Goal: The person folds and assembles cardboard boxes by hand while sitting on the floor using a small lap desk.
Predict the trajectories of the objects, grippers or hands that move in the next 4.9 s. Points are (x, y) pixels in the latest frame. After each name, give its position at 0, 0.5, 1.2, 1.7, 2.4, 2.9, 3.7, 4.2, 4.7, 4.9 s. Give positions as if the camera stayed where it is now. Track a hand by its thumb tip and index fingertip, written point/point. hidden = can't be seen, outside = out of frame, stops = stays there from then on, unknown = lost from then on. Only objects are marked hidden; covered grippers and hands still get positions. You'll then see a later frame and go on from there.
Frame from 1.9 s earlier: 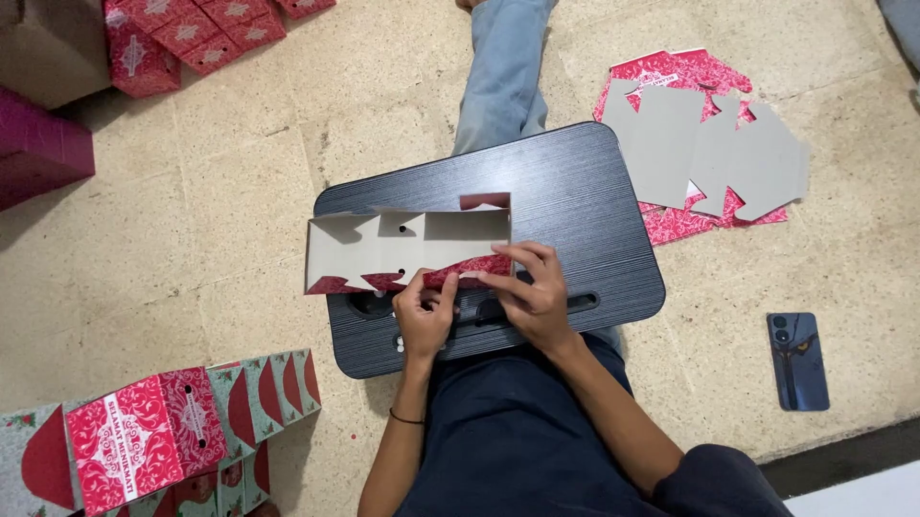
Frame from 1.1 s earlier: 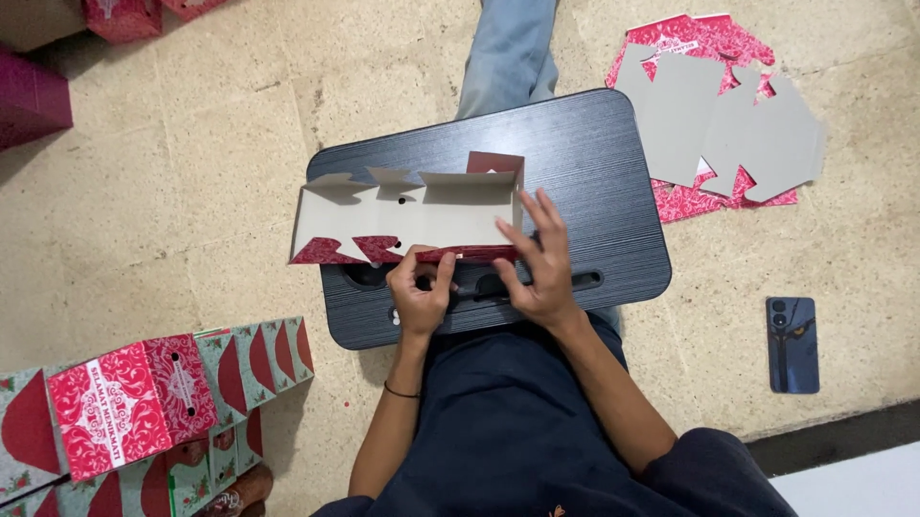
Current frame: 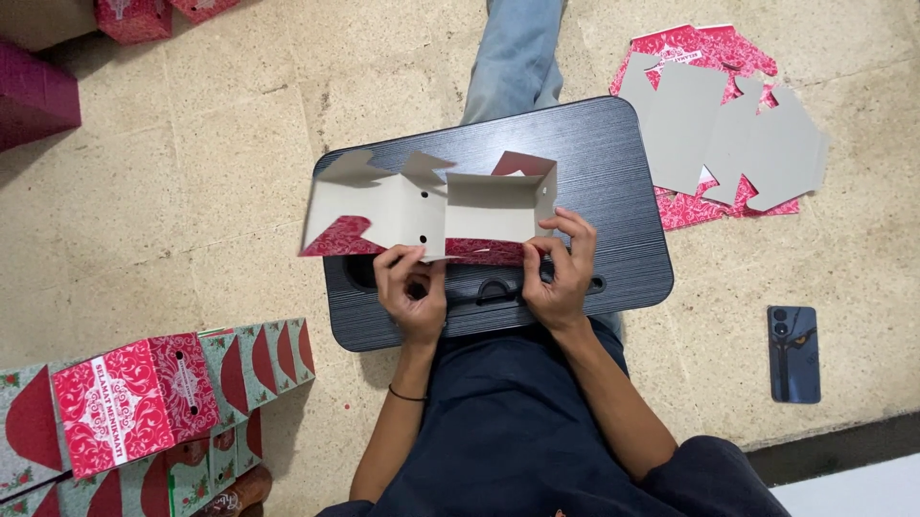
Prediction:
pink patterned cardboard box: (431, 211) (423, 207) (473, 207) (494, 192) (455, 209) (481, 181) (487, 187) (500, 189) (498, 192) (487, 199)
left hand: (438, 256)/(417, 248) (448, 256)/(443, 249) (486, 279)/(485, 265) (477, 263)/(472, 234) (479, 273)/(460, 236) (471, 260)/(475, 254) (460, 262)/(467, 261) (464, 266)/(469, 266) (465, 269)/(469, 269) (463, 271)/(467, 274)
right hand: (527, 240)/(528, 249) (510, 253)/(516, 262) (507, 274)/(516, 257) (533, 273)/(553, 247) (507, 264)/(485, 255) (503, 249)/(499, 246) (503, 256)/(505, 253) (503, 253)/(521, 246) (490, 258)/(496, 246) (507, 259)/(492, 258)

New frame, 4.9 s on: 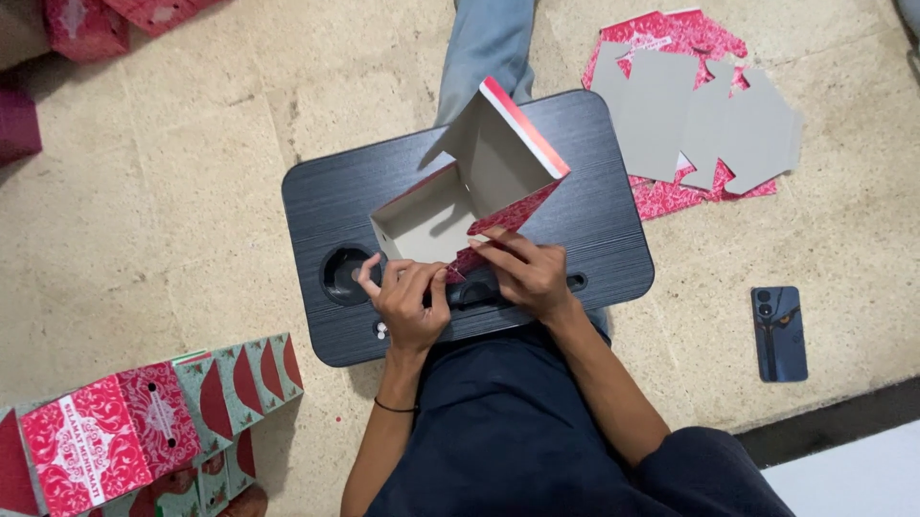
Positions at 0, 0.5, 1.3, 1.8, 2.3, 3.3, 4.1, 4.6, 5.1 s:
pink patterned cardboard box: (463, 190) (451, 195) (464, 195) (460, 194) (460, 196) (467, 177) (457, 228) (458, 232) (460, 242)
left hand: (444, 265)/(449, 267) (453, 267)/(455, 262) (452, 271)/(439, 283) (447, 267)/(430, 277) (439, 268)/(422, 281) (420, 274)/(368, 235) (417, 242)/(410, 224) (407, 244)/(385, 202) (413, 245)/(396, 195)
right hand: (487, 250)/(472, 250) (487, 253)/(472, 261) (486, 253)/(473, 260) (485, 259)/(472, 268) (485, 259)/(474, 268) (506, 233)/(503, 228) (512, 230)/(515, 218) stops

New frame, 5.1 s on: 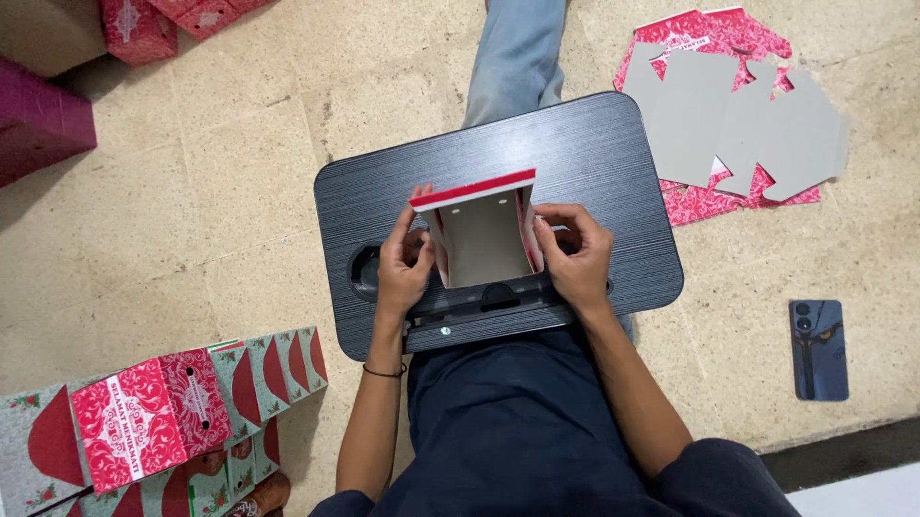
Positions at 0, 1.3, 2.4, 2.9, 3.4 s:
pink patterned cardboard box: (480, 233) (483, 228) (484, 218) (483, 237) (466, 250)
left hand: (433, 235)/(418, 185) (423, 235)/(433, 209) (443, 235)/(436, 203) (456, 277)/(427, 217) (390, 273)/(373, 229)
right hand: (538, 220)/(538, 213) (536, 222)/(525, 209) (538, 218)/(541, 188) (533, 253)/(540, 224) (514, 267)/(552, 215)

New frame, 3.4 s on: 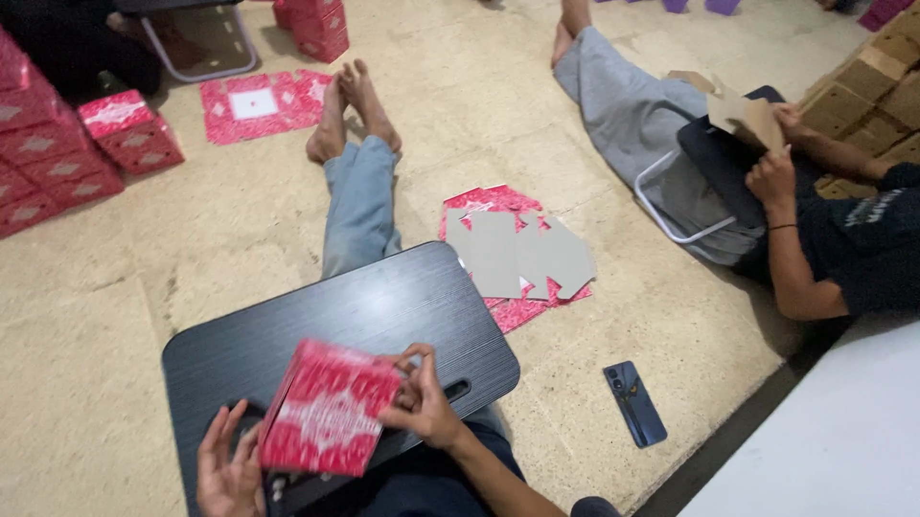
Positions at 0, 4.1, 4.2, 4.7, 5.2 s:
pink patterned cardboard box: (331, 409) (304, 402) (309, 400) (312, 392) (315, 385)
left hand: (247, 459)/(224, 414) (339, 455)/(250, 438) (343, 454)/(254, 437) (344, 442)/(261, 422) (346, 441)/(270, 419)
right hand: (379, 414)/(406, 358) outside (430, 485)/(420, 499) (563, 304)/(554, 327) (521, 376)/(543, 354)

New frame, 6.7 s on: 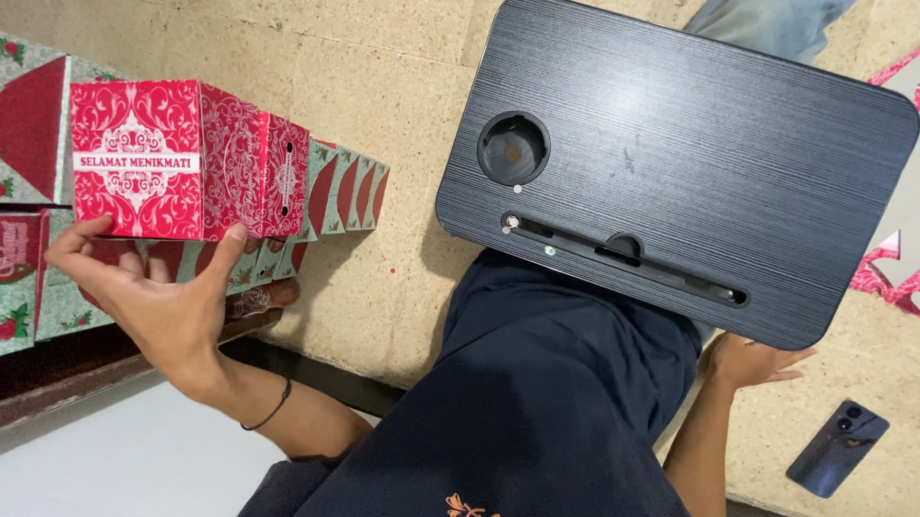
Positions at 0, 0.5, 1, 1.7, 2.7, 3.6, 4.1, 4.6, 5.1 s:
pink patterned cardboard box: (165, 161) (534, 134) stops
flat grey-backed box blank: (904, 208) (904, 208) (904, 208) (904, 208) (910, 176) (883, 148) (736, 150) (670, 130) (623, 138)
left hand: (237, 224)/(110, 227) (358, 163)/(346, 159) (447, 156)/(441, 159) (564, 183)/(548, 122) (569, 184)/(551, 122) (518, 190)/(547, 141) (547, 162)/(555, 143) (577, 198)/(548, 141) (498, 173)/(446, 118)
right hand: (754, 312)/(800, 314) (752, 308)/(796, 316) (751, 297)/(806, 322) (817, 216)/(852, 218) (786, 192)/(827, 185) (639, 199)/(635, 195) (514, 248)/(526, 218) (667, 227)/(732, 184) (575, 269)/(615, 223)

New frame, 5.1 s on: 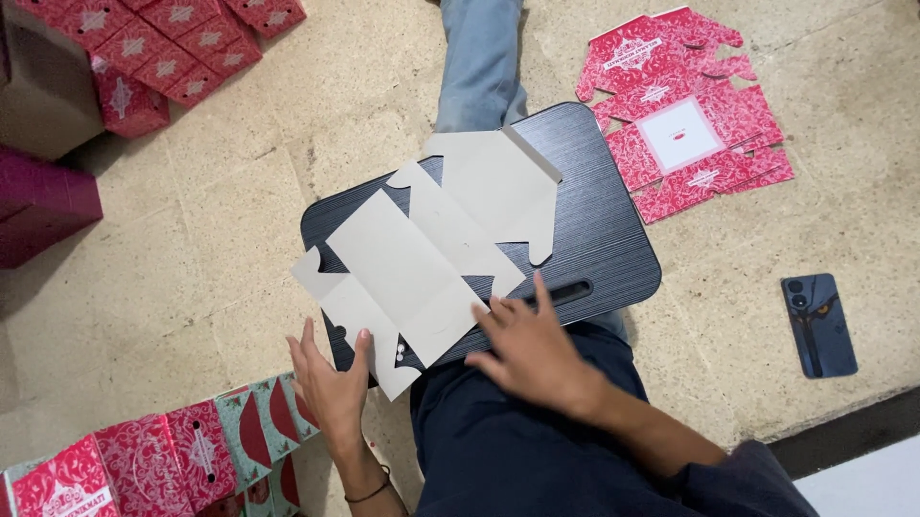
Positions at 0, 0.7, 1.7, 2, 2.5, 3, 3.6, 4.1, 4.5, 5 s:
flat grey-backed box blank: (428, 251) (428, 261) (381, 303) (378, 296) (367, 286) stops
left hand: (364, 333)/(309, 320) (358, 337)/(313, 311) (488, 328)/(484, 287) (491, 290)/(481, 278) (502, 273)/(489, 233) (504, 273)/(489, 245) (499, 271)/(497, 262) (495, 273)/(495, 262) (494, 272)/(493, 264) (496, 264)/(491, 262)
right hand: (465, 360)/(473, 305) (559, 257)/(564, 240) (505, 287)/(508, 265) (514, 286)/(506, 283) (499, 265)/(500, 256) (499, 262)/(505, 254) (500, 249)/(505, 249) (485, 211)/(492, 211) (480, 197)/(489, 205) (488, 230)/(497, 235)

